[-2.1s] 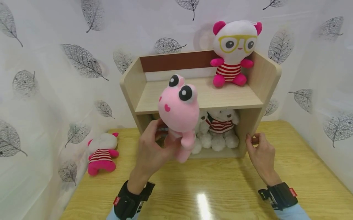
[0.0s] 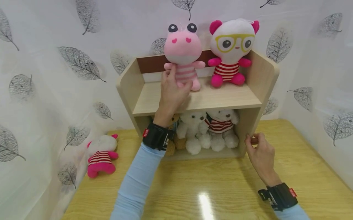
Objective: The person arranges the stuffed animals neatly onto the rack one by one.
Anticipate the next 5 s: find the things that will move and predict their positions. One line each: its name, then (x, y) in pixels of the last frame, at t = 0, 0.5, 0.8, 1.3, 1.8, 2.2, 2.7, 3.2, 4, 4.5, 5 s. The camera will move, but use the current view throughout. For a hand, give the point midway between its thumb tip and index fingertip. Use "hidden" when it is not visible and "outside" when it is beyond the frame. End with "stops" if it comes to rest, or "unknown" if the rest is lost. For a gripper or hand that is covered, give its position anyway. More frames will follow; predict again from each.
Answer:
small panda plush with yellow glasses: (101, 155) (101, 155) (101, 155) (101, 155) (101, 155) (101, 155) (101, 155) (101, 155) (101, 155) (101, 155) (110, 159)
left hand: (185, 71) (194, 73) (194, 74) (187, 88) (199, 129) (199, 153) (189, 171) (163, 169) (115, 153) (102, 159) (107, 164)

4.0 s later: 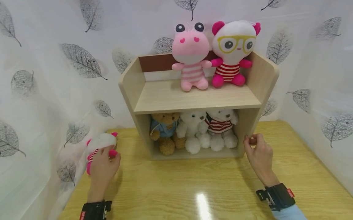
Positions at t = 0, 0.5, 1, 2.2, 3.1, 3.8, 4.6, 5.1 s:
small panda plush with yellow glasses: (101, 151) (102, 152) (111, 156) (108, 158) stops
left hand: (115, 151) (102, 157) (107, 162) (95, 163) (96, 165) (107, 166) (105, 164) (105, 165)
right hand: (249, 138) (249, 138) (249, 138) (249, 138) (249, 138) (249, 139) (249, 138) (252, 129)

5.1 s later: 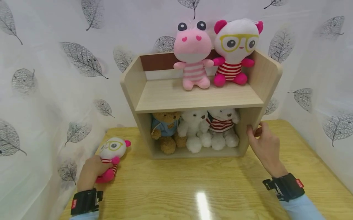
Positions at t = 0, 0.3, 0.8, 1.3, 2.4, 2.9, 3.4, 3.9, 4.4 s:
small panda plush with yellow glasses: (110, 158) (110, 158) (111, 158) (118, 158) (145, 174) (162, 164) (168, 140) (164, 99) (157, 71)
left hand: (106, 164) (105, 164) (103, 163) (109, 164) (135, 175) (151, 168) (156, 147) (156, 111) (156, 85)

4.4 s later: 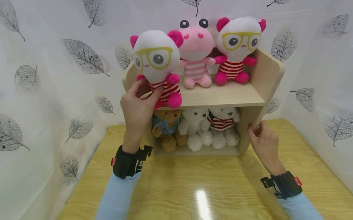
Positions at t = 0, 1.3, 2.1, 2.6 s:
small panda plush with yellow glasses: (159, 70) (157, 60) (158, 60) hidden
left hand: (157, 84) (166, 74) (170, 84) unknown

